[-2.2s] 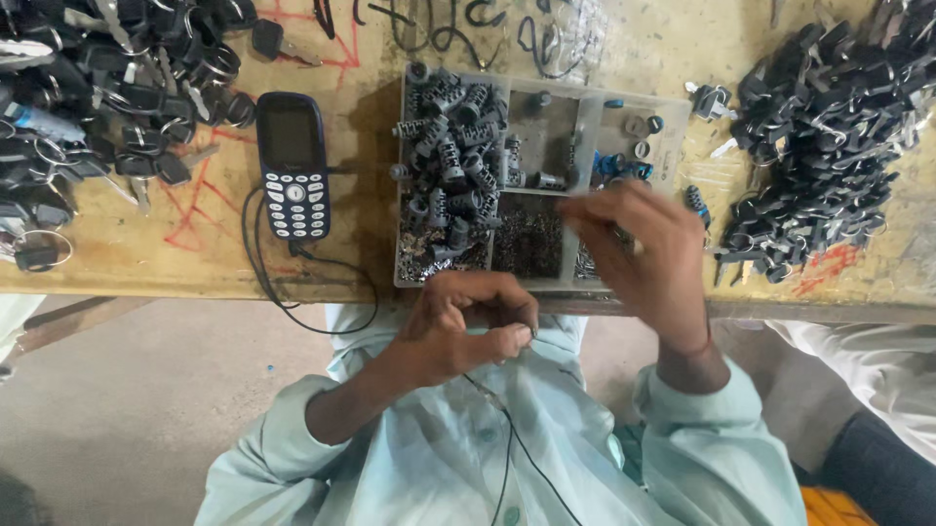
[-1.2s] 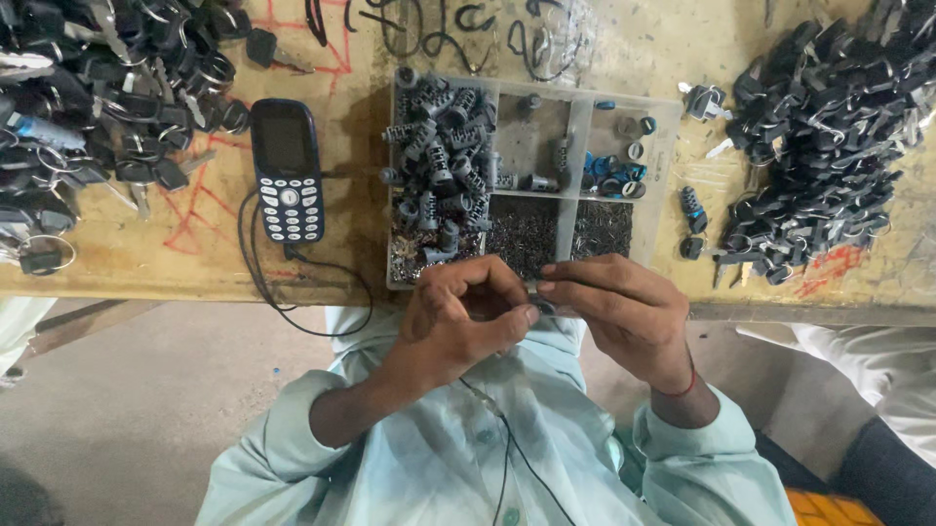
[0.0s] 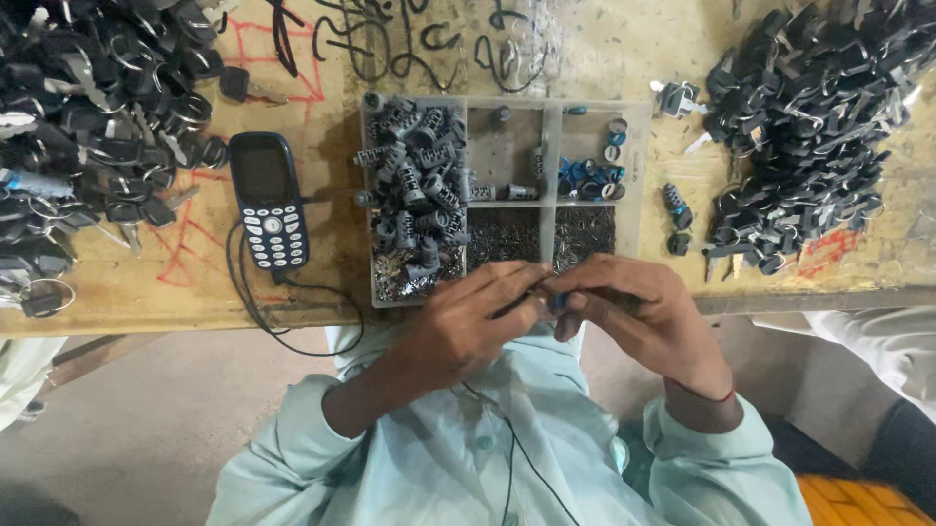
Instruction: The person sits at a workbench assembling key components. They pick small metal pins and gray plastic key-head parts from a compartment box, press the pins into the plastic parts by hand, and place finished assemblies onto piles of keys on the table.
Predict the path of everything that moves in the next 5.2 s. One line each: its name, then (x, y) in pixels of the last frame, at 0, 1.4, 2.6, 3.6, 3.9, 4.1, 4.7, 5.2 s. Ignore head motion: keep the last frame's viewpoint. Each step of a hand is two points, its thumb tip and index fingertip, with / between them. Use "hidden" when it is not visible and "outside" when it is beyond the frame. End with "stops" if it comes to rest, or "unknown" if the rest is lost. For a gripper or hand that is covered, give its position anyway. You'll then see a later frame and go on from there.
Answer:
black keys with blue-capped cylinder: (679, 226) (565, 290) (591, 294) (646, 213) hidden hidden hidden hidden
left hand: (518, 319)/(532, 302) (525, 329)/(545, 302) (526, 314)/(543, 282) (510, 359)/(516, 357) (452, 301)/(461, 270) (444, 303)/(449, 288) (458, 300)/(450, 301) (472, 299)/(459, 294)
right hand: (576, 304)/(559, 291) (555, 319)/(588, 302) (582, 294)/(615, 294) (591, 317)/(608, 226) (547, 285)/(544, 267) (544, 276)/(542, 262) (561, 268)/(544, 250) (553, 276)/(553, 271)

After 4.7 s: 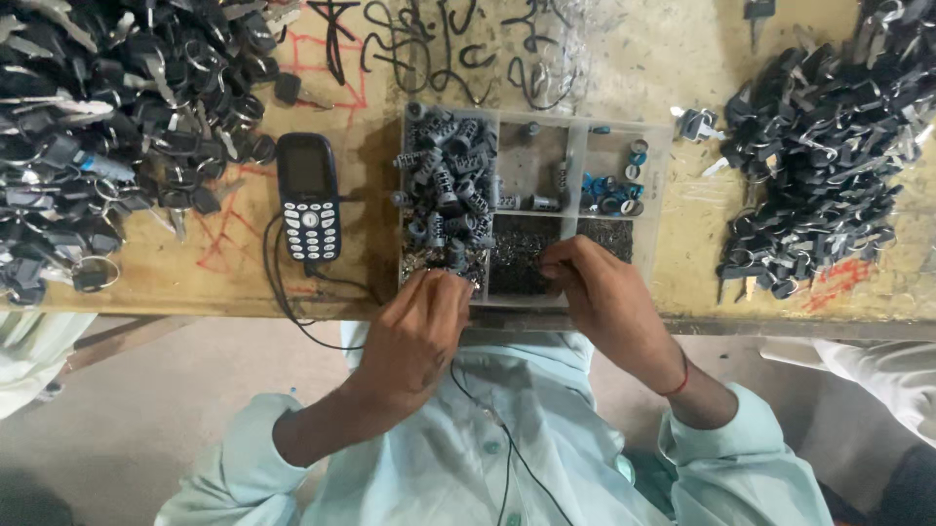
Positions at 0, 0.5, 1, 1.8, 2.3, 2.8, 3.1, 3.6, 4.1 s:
left hand: (463, 299)/(455, 298) (477, 299)/(464, 292) (474, 298)/(482, 272) (447, 297)/(455, 274) (444, 298)/(456, 279) (498, 310)/(508, 294) (538, 308)/(544, 293) (542, 320)/(543, 306) (528, 310)/(533, 297)
right hand: (565, 275)/(550, 256) (557, 283)/(557, 277) (557, 279)/(559, 269) (537, 283)/(538, 271) (542, 282)/(543, 273) (551, 302)/(547, 299) (561, 307)/(551, 304) (567, 313)/(588, 277) (600, 286)/(602, 271)

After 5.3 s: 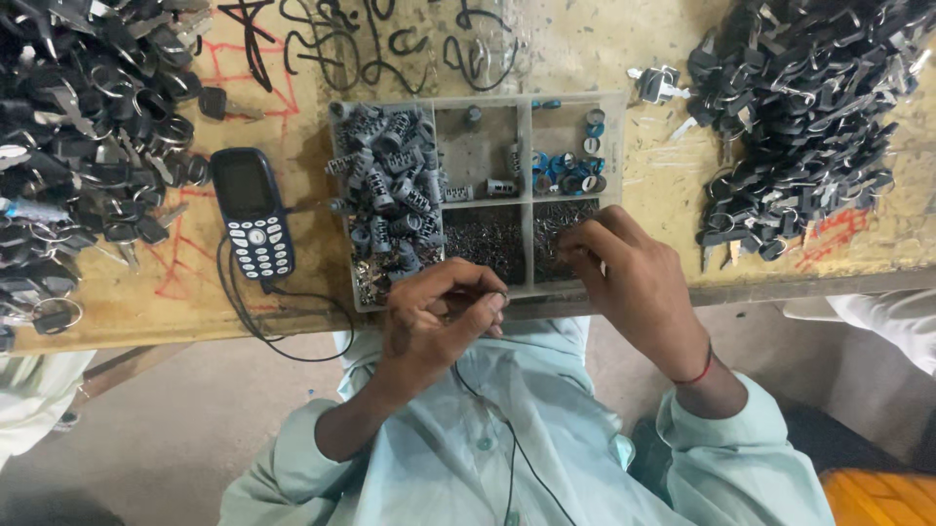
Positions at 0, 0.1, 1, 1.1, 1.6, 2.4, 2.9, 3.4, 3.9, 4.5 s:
gray lock cylinder: (472, 114) (472, 114) (472, 114) (472, 114) (472, 114) (540, 266) (531, 287) (515, 277) (519, 284) (552, 277)
left hand: (498, 300)/(500, 294) (502, 301)/(504, 294) (528, 306)/(535, 296) (526, 309)/(531, 297) (504, 308)/(513, 302) (515, 291)/(519, 287) (522, 299)/(516, 295) (519, 285)/(516, 270) (509, 288)/(519, 268) (515, 286)/(522, 280)
right hand: (573, 259)/(571, 250) (584, 256)/(583, 238) (556, 301)/(557, 295) (549, 303)/(565, 293) (525, 213)/(531, 193) (577, 271)/(552, 244) (563, 284)/(541, 267) (549, 302)/(522, 283) (548, 280)/(541, 271) (578, 275)/(573, 259)

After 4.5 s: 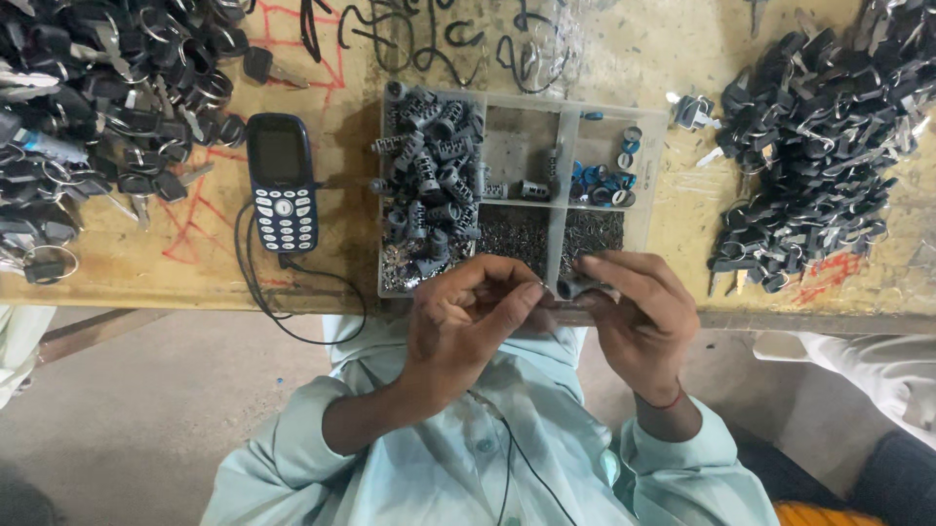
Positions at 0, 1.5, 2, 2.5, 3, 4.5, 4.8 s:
gray lock cylinder: (572, 286) (551, 326) (541, 293) (535, 294) (554, 308) (529, 309) (545, 312)
blue cylinder cap: hidden hidden hidden (631, 160) (564, 303) (542, 313) (558, 316)
black keys on a ring: (692, 111) (692, 111) (692, 111) (692, 111) (692, 111) (709, 214) (791, 244)
left hand: (531, 292)/(536, 287) (538, 334)/(525, 330) (543, 311)/(537, 270) (524, 308)/(537, 297) (537, 336)/(538, 322) (532, 320)/(551, 292) (556, 325)/(569, 296)
right hand: (589, 289)/(589, 272) (564, 321)/(559, 308) (538, 307)/(549, 281) (641, 157)/(638, 155) (589, 325)/(576, 308) (706, 224)/(710, 205) (782, 245)/(773, 236)

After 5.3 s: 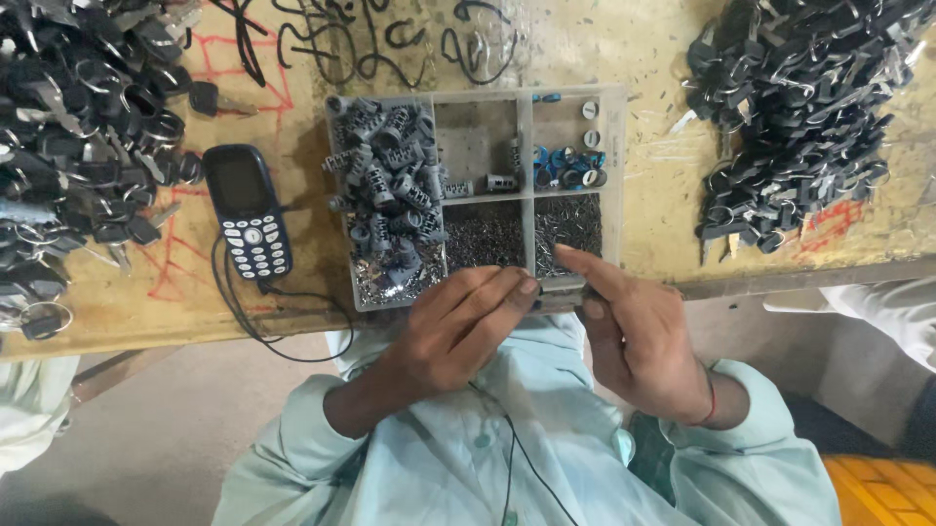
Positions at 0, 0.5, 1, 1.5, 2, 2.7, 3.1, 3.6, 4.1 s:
gray lock cylinder: (526, 297) (577, 235) (633, 166) stops
blue cylinder cap: (537, 297) (585, 241) (637, 179) stops
black keys on a ring: (578, 297) (552, 315) (645, 204) stops
left hand: (512, 317)/(526, 285) (522, 337)/(530, 318) (434, 311)/(435, 273) (445, 301)/(438, 289) (504, 282)/(508, 261) (500, 278)/(504, 262) (501, 289)/(504, 278) (521, 295)/(523, 284) (585, 277)/(595, 268)
right hand: (593, 297)/(579, 253) (571, 327)/(551, 270) (592, 228)/(587, 204) (514, 278)/(516, 263) (546, 266)/(538, 262) (531, 276)/(540, 250) (559, 259)/(566, 250) (544, 293)/(548, 276) (614, 278)/(620, 266)

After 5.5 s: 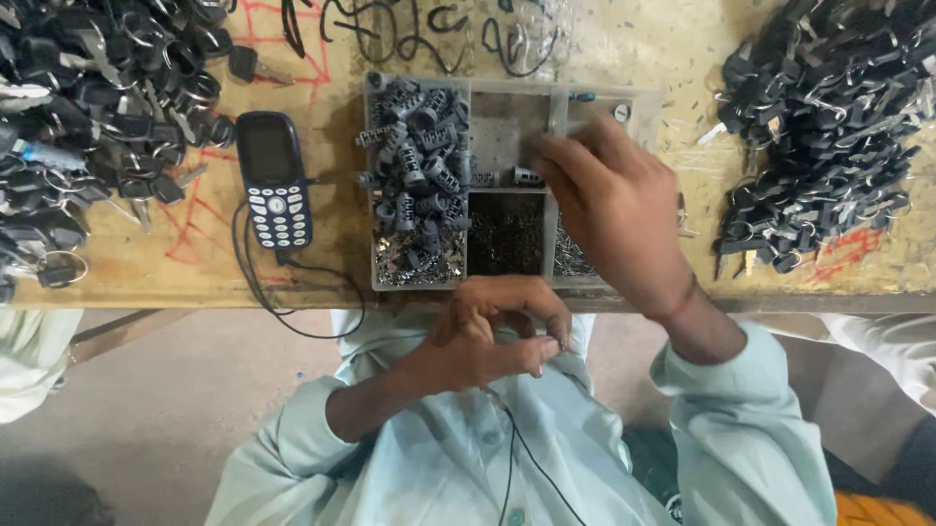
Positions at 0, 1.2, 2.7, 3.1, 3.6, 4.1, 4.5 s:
gray lock cylinder: (662, 176) (662, 176) (662, 176) (662, 176) (662, 176) (662, 176) (543, 233)
blue cylinder cap: (665, 190) (665, 190) (665, 190) (665, 190) (665, 190) (665, 190) (554, 246)
black keys on a ring: (670, 215) (670, 215) (670, 215) (670, 215) (670, 215) (677, 227) (589, 275)
gray lock cylinder: (528, 177) (557, 295) (552, 285) (573, 284) (565, 292) (557, 300) (558, 293)
blue cylinder cap: hidden hidden (639, 184) (591, 290) (580, 297) (567, 306) (567, 292)
left hand: (549, 346)/(555, 339) (548, 312)/(536, 308) (543, 300)/(551, 286) (545, 318)/(547, 306) (550, 323)/(563, 301) (557, 307)/(560, 281) (554, 305)/(555, 283)
right hand: (544, 168)/(543, 143) (583, 296)/(567, 285) (634, 193)/(635, 158) (607, 301)/(595, 270) (572, 313)/(581, 281) (677, 239)/(703, 220) (589, 297)/(635, 287)

